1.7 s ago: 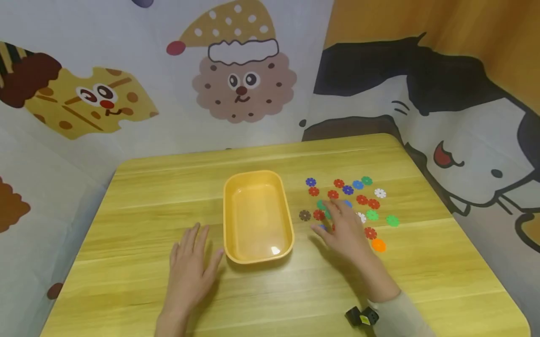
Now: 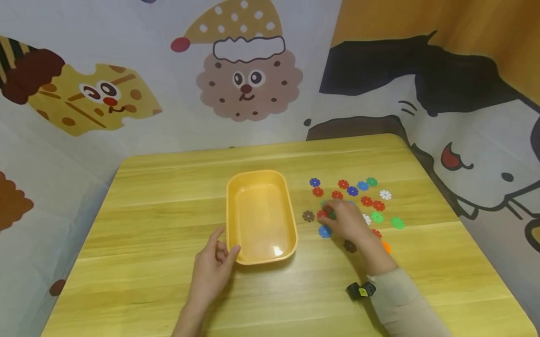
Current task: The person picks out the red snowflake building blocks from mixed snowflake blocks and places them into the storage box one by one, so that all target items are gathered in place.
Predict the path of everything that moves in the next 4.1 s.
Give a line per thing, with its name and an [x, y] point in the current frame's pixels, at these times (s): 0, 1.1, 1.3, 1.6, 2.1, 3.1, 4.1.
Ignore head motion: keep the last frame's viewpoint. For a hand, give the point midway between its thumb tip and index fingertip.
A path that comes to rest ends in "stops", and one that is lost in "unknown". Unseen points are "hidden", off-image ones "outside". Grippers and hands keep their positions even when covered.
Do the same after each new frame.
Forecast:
red snowflake block: [321, 215] [323, 215] [323, 214] [323, 214] [323, 212] [301, 193] [283, 189]
right hand: [322, 215] [324, 215] [323, 216] [321, 216] [321, 215] [298, 195] [281, 191]

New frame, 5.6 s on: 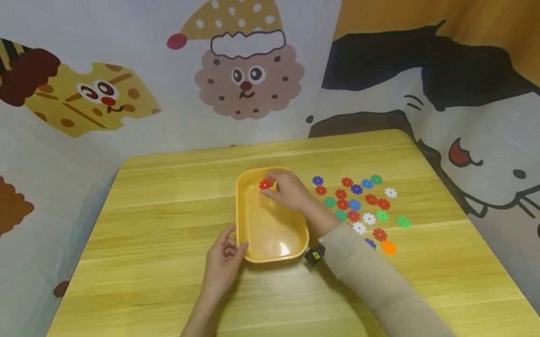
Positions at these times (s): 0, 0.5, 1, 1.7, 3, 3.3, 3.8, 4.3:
red snowflake block: [265, 184] [260, 185] [258, 189] [258, 197] stops
right hand: [263, 186] [257, 186] [256, 189] [270, 178] [314, 186] [320, 187] stops

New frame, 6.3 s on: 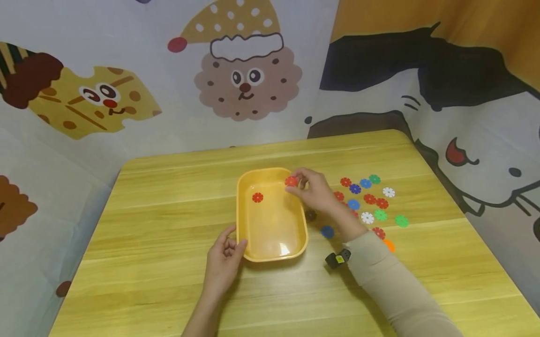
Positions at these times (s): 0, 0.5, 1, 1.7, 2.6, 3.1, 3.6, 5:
red snowflake block: [291, 182] [281, 182] [272, 188] [262, 194] [258, 198] [259, 207] stops
right hand: [289, 184] [280, 185] [270, 190] [260, 197] [257, 202] [260, 214] [258, 197] [306, 183]

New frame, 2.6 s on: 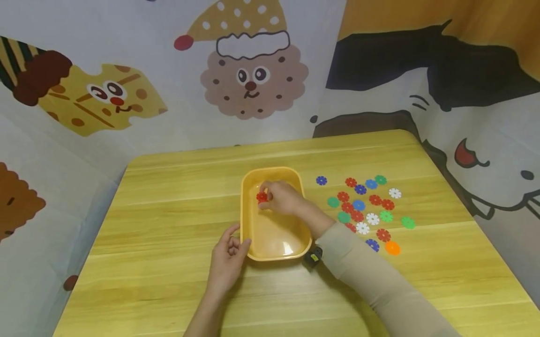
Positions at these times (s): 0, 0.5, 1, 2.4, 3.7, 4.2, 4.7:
right hand: [261, 201] [264, 213] [262, 196] [311, 183] [340, 190] [343, 195] [343, 195]

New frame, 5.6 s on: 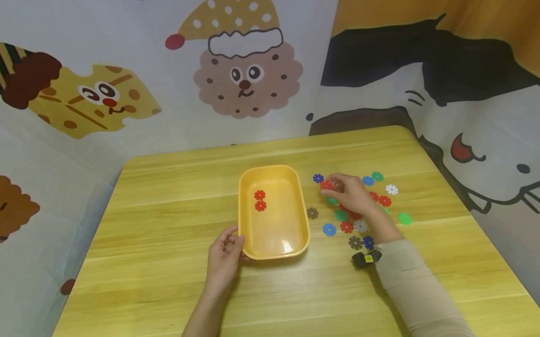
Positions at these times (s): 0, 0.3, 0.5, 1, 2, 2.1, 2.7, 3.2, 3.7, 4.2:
red snowflake block: [326, 185] [319, 185] [315, 185] [303, 185] [279, 190] [277, 191] [265, 201] [259, 208] [262, 214] [260, 215]
right hand: [325, 187] [319, 187] [315, 187] [303, 188] [278, 194] [275, 195] [262, 205] [257, 212] [261, 220] [259, 218]

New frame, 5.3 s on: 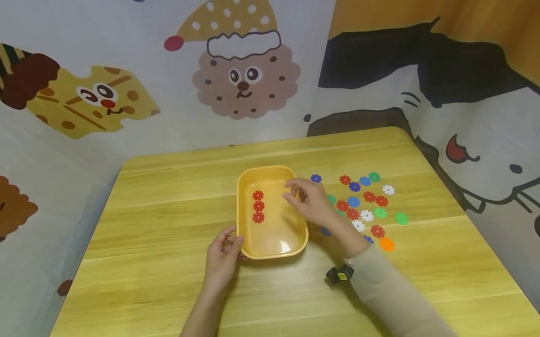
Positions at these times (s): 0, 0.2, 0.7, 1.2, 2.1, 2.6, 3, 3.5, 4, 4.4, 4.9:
right hand: [285, 192] [293, 192] [310, 192] [326, 193] [344, 205] [343, 203] [341, 204] [341, 203] stops

